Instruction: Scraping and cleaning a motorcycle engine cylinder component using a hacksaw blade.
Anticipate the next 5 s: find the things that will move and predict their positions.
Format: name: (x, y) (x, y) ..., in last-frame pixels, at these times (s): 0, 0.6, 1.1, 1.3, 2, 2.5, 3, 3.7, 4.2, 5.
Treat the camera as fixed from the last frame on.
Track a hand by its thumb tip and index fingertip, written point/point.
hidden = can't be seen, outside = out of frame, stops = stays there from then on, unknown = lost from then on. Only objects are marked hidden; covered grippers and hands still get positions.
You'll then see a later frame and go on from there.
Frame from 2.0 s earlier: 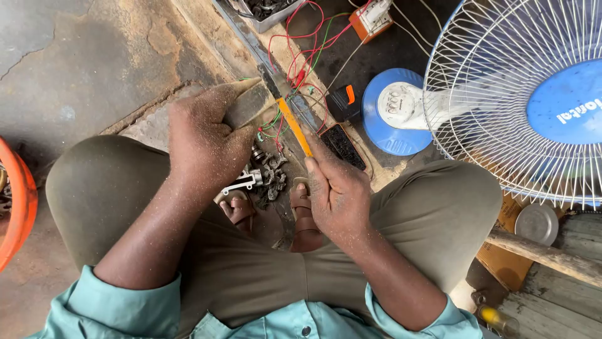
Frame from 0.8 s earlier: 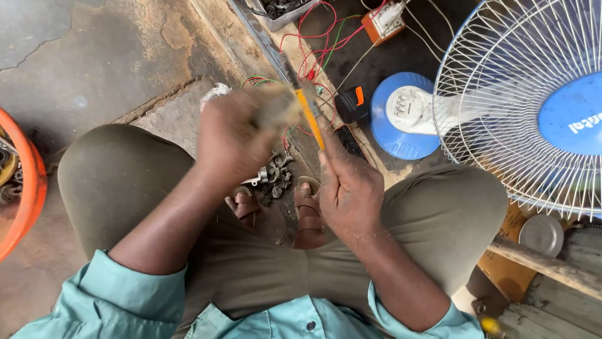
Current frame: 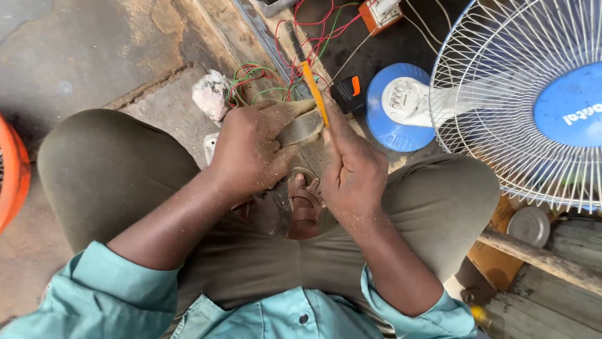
orange hacksaw blade: (313, 89) (325, 92) (318, 115) (301, 128) (291, 121) (287, 109) (292, 103) (301, 91) (299, 89) (300, 94)
dusty curved metal motorcycle part: (301, 128) (253, 76) (258, 89) (247, 75) (242, 67) (240, 69) (259, 83) (285, 104) (283, 103) (278, 109)
left hand: (301, 141)/(309, 103) (273, 101)/(253, 49) (282, 117)/(268, 63) (268, 98)/(250, 46) (267, 89)/(247, 42) (256, 84)/(241, 48) (259, 97)/(242, 64) (270, 113)/(269, 82) (281, 114)/(279, 73) (268, 120)/(267, 96)
right hand: (328, 133)/(329, 100) (340, 137)/(342, 98) (342, 162)/(346, 124) (335, 181)/(334, 148) (326, 176)/(323, 141) (325, 168)/(318, 130) (329, 161)/(321, 123) (324, 148)/(325, 108) (322, 146)/(323, 106) (324, 145)/(319, 110)

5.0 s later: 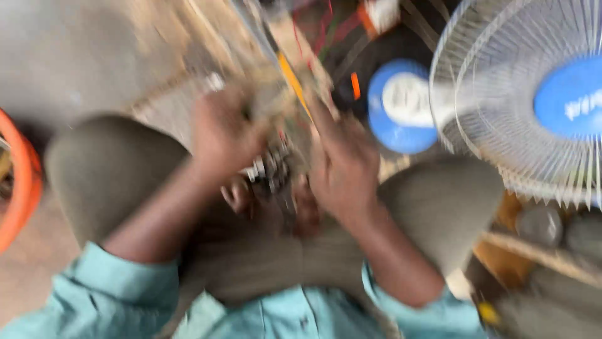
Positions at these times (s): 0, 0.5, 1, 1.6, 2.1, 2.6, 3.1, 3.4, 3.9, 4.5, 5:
orange hacksaw blade: (293, 82) (292, 86) (299, 110) (307, 140) (352, 126) (307, 99) (304, 94) (299, 98) (293, 95) (298, 81) (296, 83)
dusty curved metal motorcycle part: (273, 99) (276, 99) (205, 46) (254, 88) (275, 96) (277, 103) (287, 110) (277, 95) (268, 90) (284, 105) (283, 94)
left hand: (264, 111)/(261, 87) (286, 112)/(275, 78) (224, 58)/(196, 21) (274, 116)/(256, 57) (295, 123)/(284, 71) (275, 122)/(280, 68) (280, 125)/(289, 76) (268, 109)/(277, 66) (263, 107)/(276, 57) (277, 128)/(292, 89) (290, 109)/(279, 71)
right hand: (320, 133)/(313, 97) (317, 135)/(311, 96) (316, 143)/(312, 109) (313, 151)/(301, 129) (353, 116)/(340, 104) (326, 140)/(326, 99) (320, 137)/(329, 111) (321, 145)/(320, 122) (320, 146)/(318, 133) (322, 132)/(319, 110) (321, 133)/(320, 117)

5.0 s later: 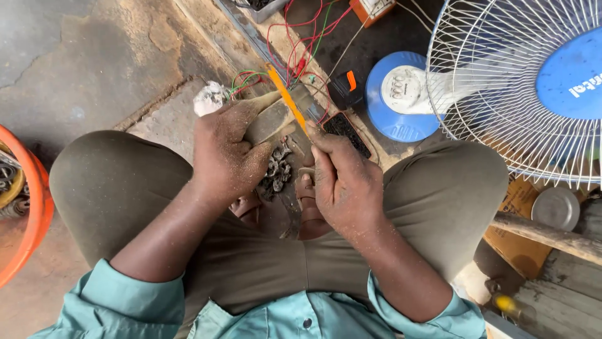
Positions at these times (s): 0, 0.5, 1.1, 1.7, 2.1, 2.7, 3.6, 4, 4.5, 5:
dusty curved metal motorcycle part: (277, 116) (266, 112) (266, 112) (268, 114) (289, 144) (290, 141) (281, 130) (263, 108) (265, 117) (288, 149)
left hand: (286, 129)/(273, 93) (278, 123)/(262, 92) (271, 136)/(273, 101) (273, 127)/(263, 96) (282, 157)/(288, 119) (289, 149)/(294, 112) (284, 138)/(281, 121) (275, 118)/(264, 96) (287, 133)/(273, 103) (285, 161)/(283, 129)
right hand: (318, 151)/(316, 136) (317, 157)/(313, 140) (316, 159)/(310, 138) (314, 158)/(310, 141) (318, 149)/(313, 127) (319, 149)/(312, 130) (315, 153)/(309, 130) (314, 156)/(309, 131) (311, 159)/(305, 132) (315, 149)/(307, 125)

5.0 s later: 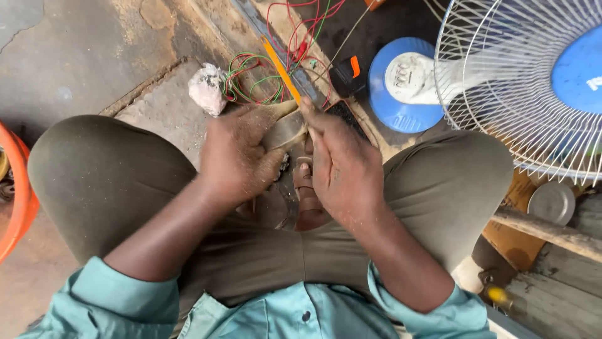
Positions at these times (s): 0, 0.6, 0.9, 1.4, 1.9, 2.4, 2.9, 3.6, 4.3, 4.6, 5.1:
orange hacksaw blade: (285, 76) (288, 78) (291, 109) (338, 99) (325, 88) (295, 94) (289, 99) (282, 87) (283, 90) (288, 83) (303, 100)
dusty curved metal motorcycle part: (285, 130) (286, 128) (151, 28) (243, 107) (259, 100) (270, 116) (273, 110) (269, 103) (262, 100) (279, 116) (241, 79)
left hand: (282, 144)/(280, 109) (280, 131)/(289, 112) (173, 40)/(165, 34) (252, 123)/(241, 74) (280, 119)/(259, 70) (271, 133)/(278, 82) (272, 128)/(271, 86) (268, 121)/(267, 73) (273, 112)/(266, 69) (276, 129)/(282, 90) (259, 94)/(240, 65)
right hand: (314, 130)/(307, 104) (316, 130)/(307, 103) (315, 151)/(311, 118) (349, 127)/(338, 109) (334, 138)/(349, 94) (313, 142)/(315, 108) (313, 144)/(310, 108) (313, 142)/(301, 101) (309, 136)/(306, 107) (313, 134)/(308, 99) (328, 145)/(323, 110)

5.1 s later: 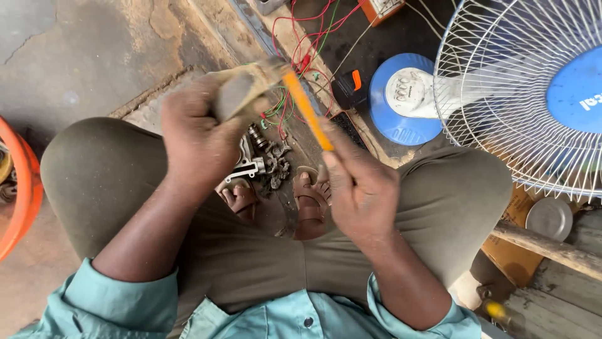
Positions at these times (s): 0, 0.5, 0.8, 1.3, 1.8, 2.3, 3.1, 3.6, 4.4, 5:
orange hacksaw blade: (308, 110) (301, 99) (296, 96) (285, 96) (287, 98) (294, 98) (292, 95) (286, 99) (291, 94) (299, 96)
dusty curved metal motorcycle part: (248, 89) (281, 128) (285, 139) (272, 114) (259, 97) (276, 115) (274, 107) (257, 97) (284, 129) (293, 133)
left hand: (265, 103)/(248, 75) (286, 138)/(285, 99) (281, 152)/(294, 108) (282, 127)/(273, 90) (277, 107)/(264, 75) (281, 128)/(282, 91) (288, 118)/(275, 101) (278, 102)/(270, 79) (290, 137)/(290, 99) (300, 138)/(297, 107)
right hand: (330, 154)/(326, 121) (322, 148)/(318, 111) (319, 147)/(315, 111) (318, 156)/(307, 114) (321, 148)/(312, 112) (322, 148)/(316, 112) (318, 148)/(313, 114) (320, 151)/(307, 114) (323, 149)/(311, 110) (324, 144)/(317, 107)

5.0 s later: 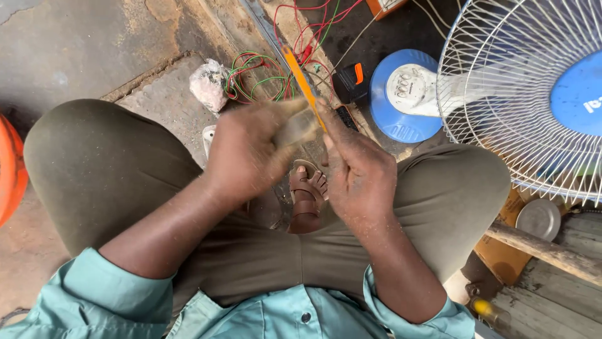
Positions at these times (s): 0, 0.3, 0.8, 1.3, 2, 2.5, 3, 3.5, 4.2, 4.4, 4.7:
orange hacksaw blade: (306, 89) (303, 93) (299, 94) (306, 93) (297, 96) (296, 93) (328, 92) (334, 95) (287, 113) (288, 115) (286, 87)
dusty curved metal motorcycle part: (297, 127) (284, 111) (270, 88) (302, 134) (279, 110) (272, 96) (231, 75) (266, 123) (278, 130) (264, 107) (279, 120)
left hand: (305, 132)/(303, 101) (298, 118)/(287, 95) (288, 101)/(277, 62) (297, 142)/(303, 105) (289, 117)/(281, 91) (285, 105)/(277, 80) (246, 86)/(218, 52) (279, 151)/(265, 91) (284, 151)/(277, 99) (275, 121)/(267, 80) (269, 136)/(280, 89)
right hand: (329, 140)/(324, 102) (328, 143)/(322, 104) (324, 143)/(318, 106) (328, 140)/(325, 103) (324, 144)/(317, 109) (322, 143)/(316, 107) (345, 151)/(349, 116) (347, 154)/(354, 117) (324, 171)/(325, 146) (323, 171)/(319, 143) (327, 156)/(315, 117)

